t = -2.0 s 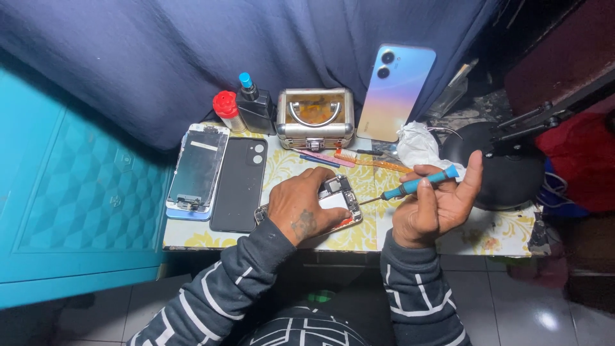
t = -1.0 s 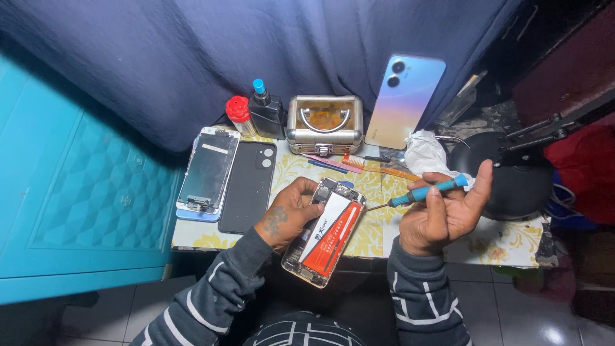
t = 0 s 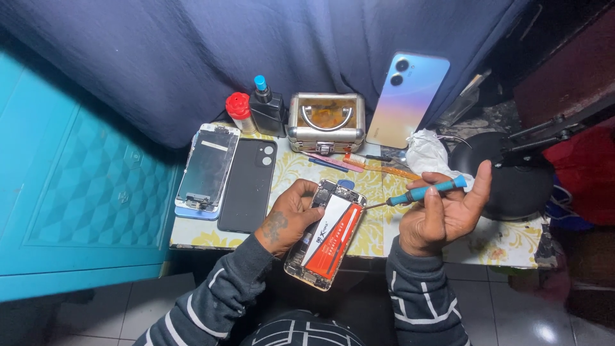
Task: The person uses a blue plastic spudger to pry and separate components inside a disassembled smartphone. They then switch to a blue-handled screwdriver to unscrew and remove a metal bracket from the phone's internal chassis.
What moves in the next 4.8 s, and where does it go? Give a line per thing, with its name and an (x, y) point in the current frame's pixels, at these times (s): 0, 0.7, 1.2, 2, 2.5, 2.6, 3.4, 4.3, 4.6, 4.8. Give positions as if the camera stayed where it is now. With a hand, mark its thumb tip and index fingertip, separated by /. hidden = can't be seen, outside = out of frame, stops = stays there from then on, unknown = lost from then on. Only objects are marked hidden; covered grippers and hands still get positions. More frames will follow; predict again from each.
opened smartphone chassis with red and white battery: (326, 235) (326, 234) (325, 233) (322, 224) (322, 212) (321, 210) (325, 210) (330, 209) stops
blue-handled screwdriver: (420, 194) (418, 193) (419, 193) (417, 191) (417, 190) (414, 190) (412, 196) (422, 208) (414, 208) (412, 208)
left hand: (323, 212)/(324, 197) (324, 210)/(324, 195) (325, 210)/(326, 191) (352, 236)/(344, 174) (348, 233)/(344, 177) (347, 233)/(344, 180) (348, 231)/(356, 184) (346, 236)/(370, 177) stops
right hand: (435, 186)/(490, 165) (431, 187)/(487, 165) (431, 187)/(487, 164) (428, 186)/(484, 163) (425, 187)/(481, 164) (423, 187)/(476, 165) (416, 195)/(465, 175) (426, 210)/(484, 192) (416, 208)/(454, 187) (413, 207)/(445, 186)

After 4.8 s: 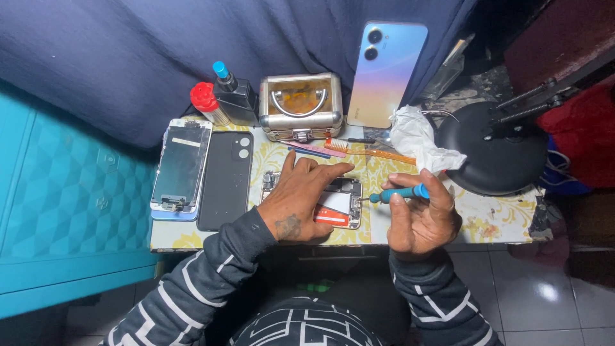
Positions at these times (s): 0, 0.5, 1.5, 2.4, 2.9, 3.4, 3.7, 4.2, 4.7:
blue-handled screwdriver: (394, 195) (388, 192) (378, 190) (372, 182) (370, 183) (369, 183) stops
left hand: (327, 226)/(348, 166) (326, 226)/(344, 165) (327, 226)/(342, 165) (344, 230)/(346, 178) (347, 229)/(343, 187) (348, 229)/(343, 187) (348, 229)/(342, 187) (346, 230)/(339, 189) (346, 227)/(338, 193)
right hand: (396, 193)/(427, 169) (391, 190)/(415, 167) (375, 184)/(384, 170) (368, 177)/(380, 148) (359, 180)/(363, 158) (369, 183)/(363, 157) (371, 180)/(365, 155) (363, 179)/(363, 158) (371, 175)/(371, 148)

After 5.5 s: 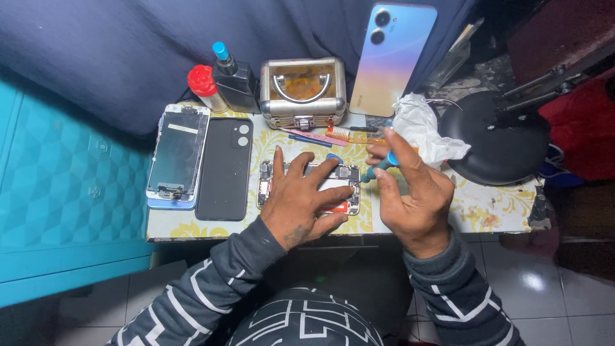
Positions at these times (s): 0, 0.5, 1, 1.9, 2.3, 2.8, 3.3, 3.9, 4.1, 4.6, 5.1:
right hand: (380, 165)/(384, 134) (370, 168)/(366, 148) (374, 168)/(369, 144) (380, 163)/(377, 135) (372, 167)/(369, 145) (379, 166)/(380, 133) (382, 165)/(383, 137) (384, 166)/(389, 137) (385, 165)/(389, 136) (386, 165)/(391, 136) (380, 166)/(381, 131)

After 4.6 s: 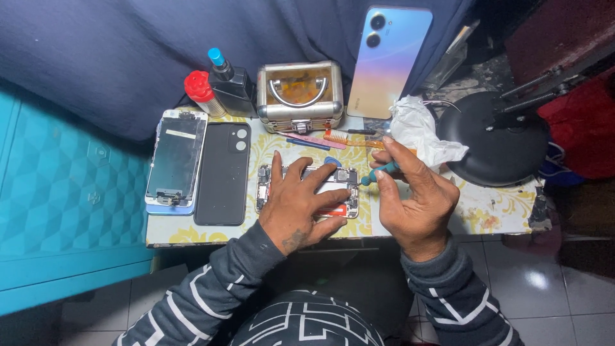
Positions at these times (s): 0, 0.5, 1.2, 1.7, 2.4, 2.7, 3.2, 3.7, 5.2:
blue-handled screwdriver: (379, 172) (373, 171) (383, 170) (392, 173) (387, 174) (387, 173) (391, 172) stops
right hand: (383, 168)/(387, 139) (377, 169)/(377, 135) (387, 169)/(406, 131) (398, 169)/(417, 141) (391, 171)/(405, 146) (392, 170)/(405, 145) (397, 168)/(414, 142) (400, 170)/(421, 143) (400, 166)/(424, 137)

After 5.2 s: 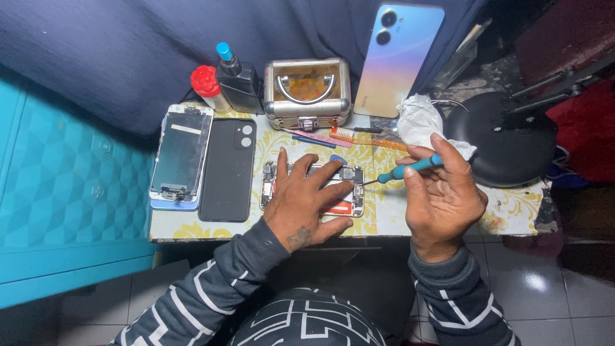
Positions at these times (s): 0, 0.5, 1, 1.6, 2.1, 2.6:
blue-handled screwdriver: (404, 170) (401, 170) (406, 175) (384, 183) (380, 189) (397, 190)
left hand: (350, 221)/(350, 188) (350, 221)/(351, 189) (350, 216)/(346, 183) (327, 210)/(322, 203) (322, 208)/(319, 207) (229, 148)/(229, 151)
right hand: (409, 166)/(434, 136) (407, 165)/(430, 137) (409, 173)/(441, 140) (391, 183)/(425, 143) (387, 188)/(422, 148) (401, 191)/(436, 153)

